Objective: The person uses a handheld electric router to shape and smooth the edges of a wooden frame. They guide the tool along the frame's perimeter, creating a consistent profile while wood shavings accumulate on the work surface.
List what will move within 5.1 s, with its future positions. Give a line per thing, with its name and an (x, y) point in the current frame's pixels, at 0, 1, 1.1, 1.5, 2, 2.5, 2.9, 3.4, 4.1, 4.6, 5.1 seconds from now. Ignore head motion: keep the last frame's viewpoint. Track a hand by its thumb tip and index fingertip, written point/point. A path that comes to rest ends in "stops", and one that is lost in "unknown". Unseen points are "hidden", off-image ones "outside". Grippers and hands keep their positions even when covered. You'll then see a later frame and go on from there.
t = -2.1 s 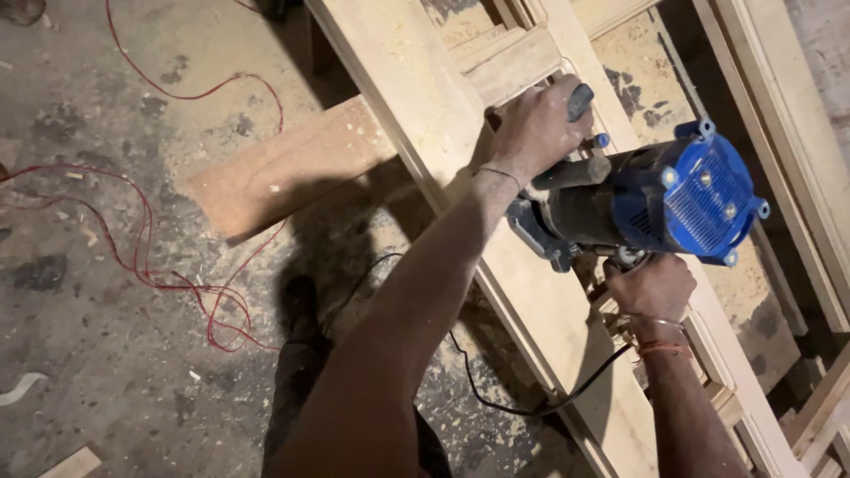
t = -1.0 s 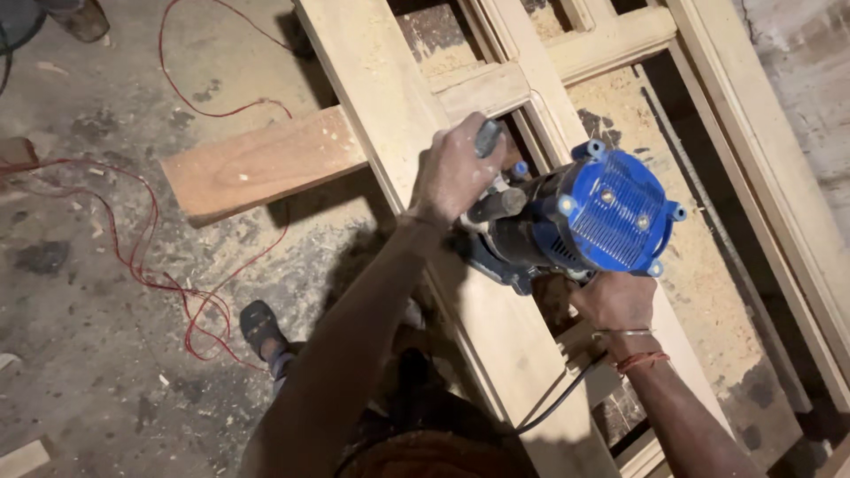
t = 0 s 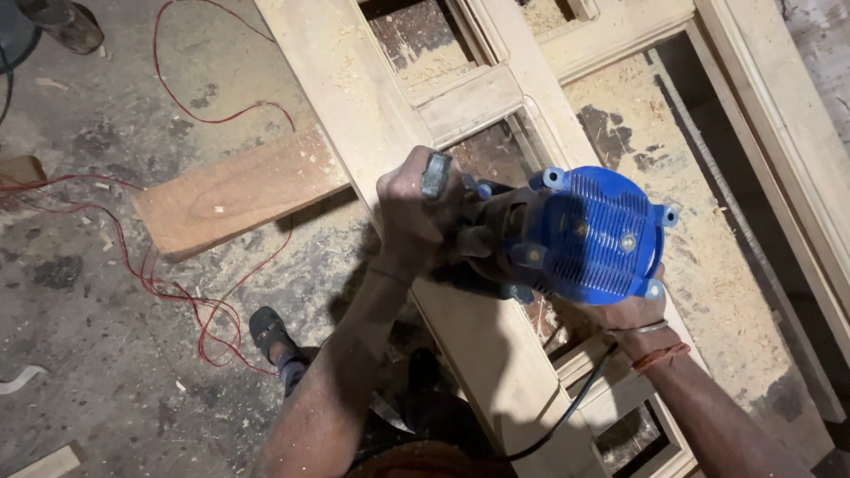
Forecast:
blue electric router: (558, 238) (540, 213) (538, 210) (524, 198) (483, 186) (443, 174) (410, 166) (385, 150) (382, 129) (375, 121) (389, 132)
left hand: (459, 164)/(442, 170) (433, 153)/(433, 154) (430, 152)/(430, 151) (417, 139)/(407, 149) (392, 136)/(382, 146) (362, 128)/(353, 143) (345, 127)/(322, 122) (323, 122)/(265, 91) (317, 102)/(270, 66) (323, 93)/(276, 56) (341, 117)/(282, 67)
right hand: (525, 262)/(540, 206) (551, 256)/(568, 238) (547, 253)/(565, 235) (531, 242)/(555, 218) (536, 214)/(553, 199) (530, 194)/(539, 192) (509, 195)/(521, 166) (495, 200)/(521, 146) (486, 182)/(513, 125) (474, 179)/(502, 129) (486, 191)/(508, 140)

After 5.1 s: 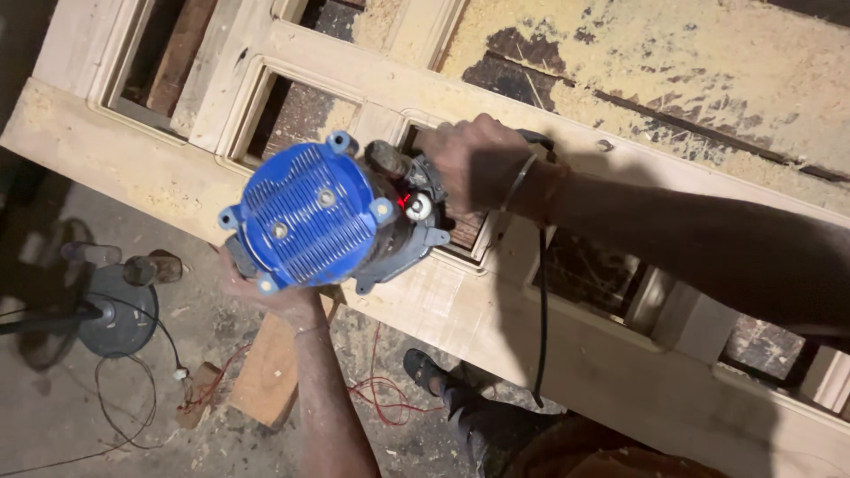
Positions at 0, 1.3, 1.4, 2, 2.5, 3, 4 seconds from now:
blue electric router: (329, 220) (459, 276) (469, 282) (423, 265) (339, 237) (311, 236) (321, 221)
left hand: (292, 237)/(226, 242) (367, 274)/(370, 281) (370, 275)/(370, 284) (341, 277)/(342, 280) (289, 263)/(255, 255) (282, 252)/(234, 252) (280, 245)/(221, 240)
right hand: (444, 194)/(425, 139) (547, 231)/(551, 199) (551, 230)/(554, 200) (530, 208)/(521, 181) (460, 171)/(456, 158) (433, 166)/(430, 155) (454, 188)/(446, 145)

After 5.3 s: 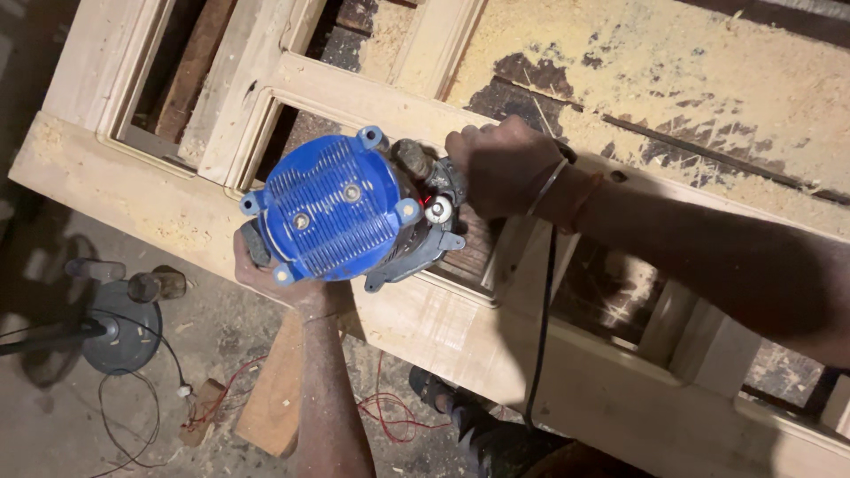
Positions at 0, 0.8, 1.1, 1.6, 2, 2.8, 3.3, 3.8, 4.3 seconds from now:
blue electric router: (351, 215) (365, 191) (369, 181) (373, 167) (377, 156) (382, 137) (387, 131) (398, 121) (406, 111)
left hand: (304, 226)/(255, 218) (285, 201)/(275, 212) (298, 191)/(263, 199) (282, 168)/(294, 178) (286, 158)/(299, 174) (295, 142)/(305, 151) (300, 137)/(310, 148) (306, 122)/(316, 134) (313, 114)/(319, 126)
right hand: (473, 170)/(471, 152) (473, 158)/(489, 145) (480, 140)/(487, 126) (474, 148)/(497, 123) (486, 133)/(500, 110) (500, 131)/(503, 103) (497, 130)/(504, 101) (500, 116)/(514, 92) (515, 114)/(517, 84)

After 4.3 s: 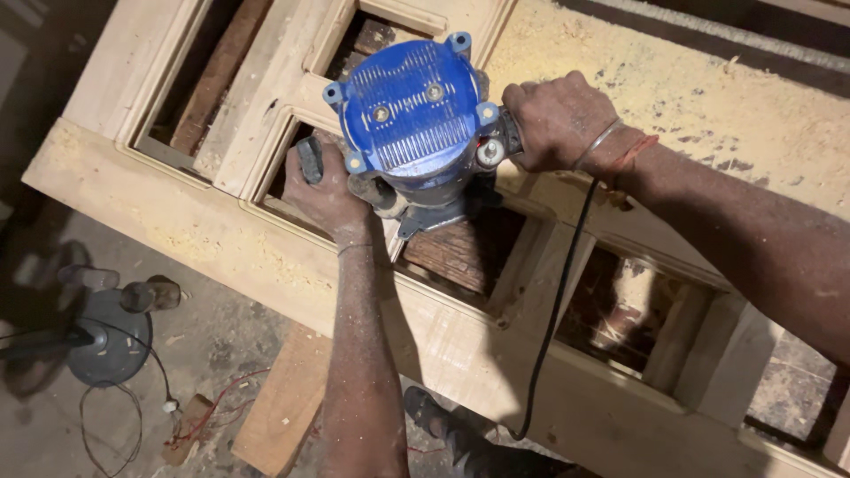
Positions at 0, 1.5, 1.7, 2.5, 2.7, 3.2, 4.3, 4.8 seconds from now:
blue electric router: (414, 131) (413, 142) (398, 142) (353, 171) (329, 207) (313, 220) (318, 235) (352, 183)
left hand: (322, 130)/(327, 143) (327, 144)/(327, 148) (312, 141)/(318, 153) (296, 177)/(273, 168) (281, 213)/(255, 205) (268, 231)/(249, 232) (271, 241)/(251, 237) (274, 187)/(276, 194)
right hand: (522, 140)/(524, 111) (512, 139)/(522, 115) (506, 143)/(514, 118) (476, 159)/(480, 147) (454, 184)/(468, 177) (436, 193)/(443, 181) (431, 188)/(443, 178) (476, 160)/(476, 145)

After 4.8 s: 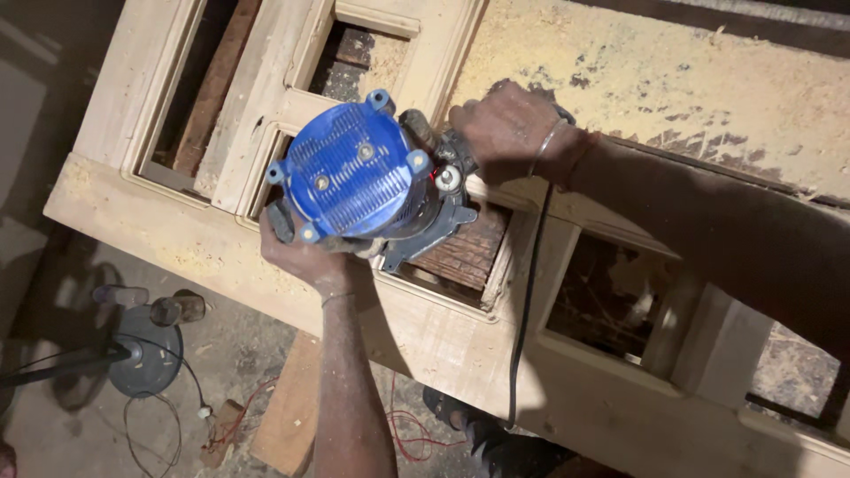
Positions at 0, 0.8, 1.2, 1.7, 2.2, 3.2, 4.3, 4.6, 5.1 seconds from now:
blue electric router: (367, 183) (383, 145) (409, 146) (420, 145) (431, 143) (458, 143) (478, 142) (452, 144) (390, 146)
left hand: (293, 194)/(295, 199) (304, 149)/(308, 158) (328, 156)/(332, 166) (335, 154)/(335, 164) (345, 151)/(344, 158) (363, 150)/(365, 163) (375, 148)/(378, 160) (360, 151)/(364, 159) (314, 142)/(322, 154)
right hand: (487, 150)/(486, 135) (498, 134)/(503, 112) (506, 142)/(520, 117) (494, 122)/(507, 96) (514, 136)/(533, 116) (549, 144)/(552, 105) (566, 145)/(571, 113) (549, 148)/(549, 112) (516, 142)/(509, 117)

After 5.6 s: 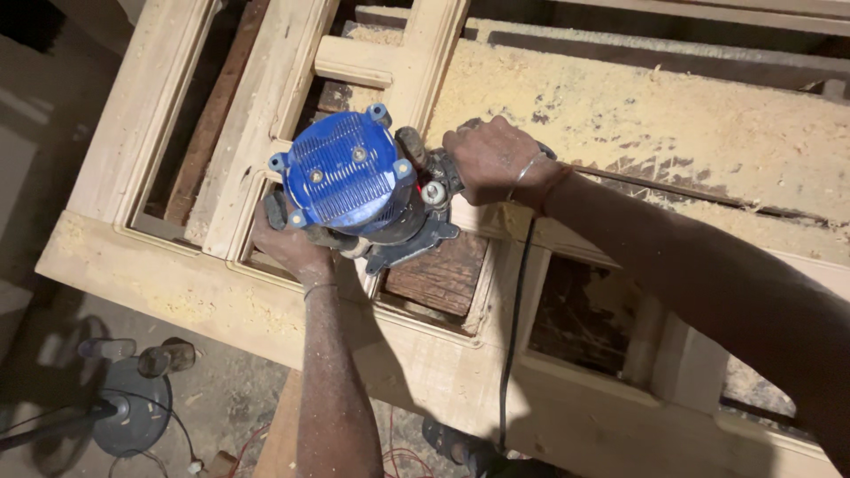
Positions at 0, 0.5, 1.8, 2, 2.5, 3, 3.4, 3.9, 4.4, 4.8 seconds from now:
blue electric router: (361, 186) (378, 190) (428, 199) (431, 198) (440, 198) (450, 201) (459, 202) (471, 202) (481, 205) (490, 207)
left hand: (289, 192)/(291, 203) (305, 191)/(314, 203) (350, 199)/(352, 207) (352, 200)/(354, 208) (358, 200)/(360, 210) (367, 200)/(368, 211) (373, 200)/(372, 210) (381, 199)/(381, 209) (389, 200)/(392, 210) (398, 199)/(400, 207)
right hand: (476, 174)/(469, 154) (476, 174)/(481, 159) (515, 188)/(527, 167) (520, 186)/(531, 170) (522, 187)/(538, 169) (529, 195)/(546, 176) (534, 194)/(547, 178) (551, 196)/(560, 183) (563, 199)/(577, 187) (562, 200)/(583, 191)

